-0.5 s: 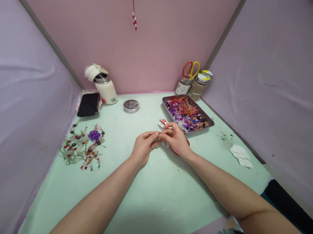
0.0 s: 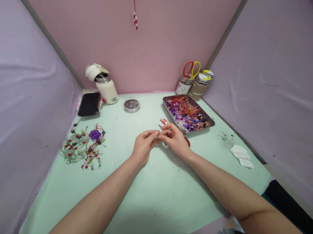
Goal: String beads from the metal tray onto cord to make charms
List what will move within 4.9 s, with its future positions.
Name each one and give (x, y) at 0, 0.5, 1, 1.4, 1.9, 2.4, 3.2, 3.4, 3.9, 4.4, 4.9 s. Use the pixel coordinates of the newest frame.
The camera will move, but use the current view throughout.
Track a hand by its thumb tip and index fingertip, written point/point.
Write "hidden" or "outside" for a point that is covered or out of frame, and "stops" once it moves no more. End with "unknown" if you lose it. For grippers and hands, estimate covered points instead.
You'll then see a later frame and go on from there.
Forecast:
thin clear cord with small clear beads: (158, 137) (158, 139) (157, 142) (157, 142) (156, 142) (156, 142) (158, 147) (157, 148) (156, 147) stops
small clear bead: hidden hidden hidden hidden hidden hidden (169, 122) (166, 124) (164, 126) stops
right hand: (159, 136)/(163, 130) (159, 135)/(163, 130) (164, 129)/(166, 128) (187, 114)/(185, 114) (188, 119)/(185, 122) (186, 121)/(184, 124) (170, 123)/(169, 124) (168, 124)/(167, 125) (166, 126)/(165, 127) stops

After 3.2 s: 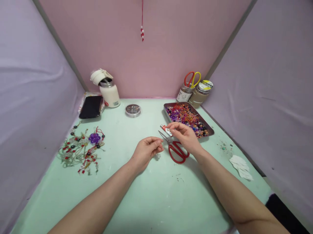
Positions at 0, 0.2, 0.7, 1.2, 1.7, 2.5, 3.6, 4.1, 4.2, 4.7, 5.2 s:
thin clear cord with small clear beads: (158, 154) (157, 155) (156, 154) (155, 154) (154, 153) (153, 149) (155, 144) stops
small clear bead: (169, 129) (167, 131) (164, 133) (164, 134) (164, 134) (165, 131) (162, 136) hidden hidden hidden hidden
left hand: (162, 141)/(162, 142) (163, 141)/(162, 142) (161, 140)/(161, 142) (161, 140)/(161, 142) (161, 140)/(161, 142) (157, 137)/(157, 138) (156, 138)/(156, 137) (156, 139)/(157, 138) stops
right hand: (171, 131)/(170, 131) (169, 131)/(168, 132) (166, 133)/(165, 134) (165, 134)/(165, 135) (165, 135)/(165, 136) (166, 133)/(165, 130) (164, 137)/(163, 138) stops

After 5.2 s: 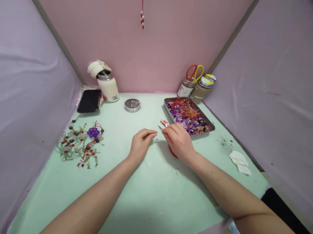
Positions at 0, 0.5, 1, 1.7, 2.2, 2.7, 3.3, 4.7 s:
left hand: (156, 134)/(158, 134) (158, 135)/(159, 135) (158, 135)/(159, 135) (158, 135)/(158, 135) (157, 133)/(151, 132) (158, 133)/(158, 135) (152, 129)/(151, 132) (158, 134)/(155, 131)
right hand: (165, 132)/(162, 135) (162, 134)/(160, 134) (161, 135)/(162, 131) (160, 134)/(160, 135) (160, 136)/(159, 138) (161, 135)/(158, 137) (162, 134)/(160, 136) (159, 134)/(159, 137)

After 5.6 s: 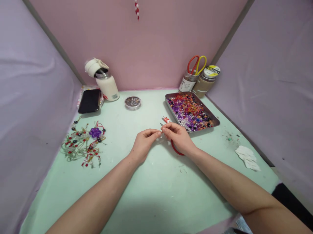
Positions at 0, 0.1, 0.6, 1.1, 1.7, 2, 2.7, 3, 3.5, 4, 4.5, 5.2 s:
thin clear cord with small clear beads: (161, 135) (160, 135) (158, 137) (158, 136) (156, 136) (155, 139) (154, 138) (158, 136) (161, 136) (161, 138) (158, 140) (161, 142)
left hand: (162, 133)/(162, 133) (161, 132)/(161, 132) (160, 132)/(160, 132) (159, 131)/(160, 132) (158, 128)/(158, 131) (148, 122)/(147, 123) (148, 123)/(146, 124) (154, 126)/(153, 127) (164, 134)/(164, 135) (162, 132)/(162, 134) (160, 129)/(159, 131) (162, 133)/(161, 135)
right hand: (162, 130)/(162, 131) (161, 131)/(162, 132) (160, 133)/(161, 136) (159, 135)/(160, 135) (159, 139)/(158, 140) (157, 139)/(157, 134) (158, 138)/(157, 136) (160, 133)/(158, 132) (163, 131)/(162, 134) (164, 128)/(164, 131) (180, 116)/(179, 119) (193, 120)/(192, 124)

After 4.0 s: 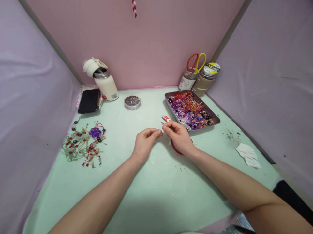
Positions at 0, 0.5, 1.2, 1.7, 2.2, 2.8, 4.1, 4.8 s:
thin clear cord with small clear beads: (160, 137) (158, 139) (161, 141) (160, 142) (161, 143) stops
small clear bead: hidden hidden hidden hidden (174, 120) (163, 127) stops
right hand: (164, 127)/(164, 130) (179, 115)/(179, 118) (193, 118)/(192, 122) (194, 121)/(193, 124) (175, 122)/(174, 121) (165, 128)/(165, 125) (164, 128)/(162, 127) (164, 128)/(162, 128)

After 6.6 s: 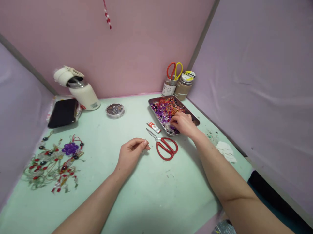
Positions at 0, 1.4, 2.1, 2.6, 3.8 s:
small clear bead: hidden hidden (156, 125) (147, 133) (147, 135)
right hand: (173, 122)/(172, 125) (174, 122)/(174, 125) (159, 126)/(157, 125) (149, 134)/(149, 131) (148, 136)/(149, 133)

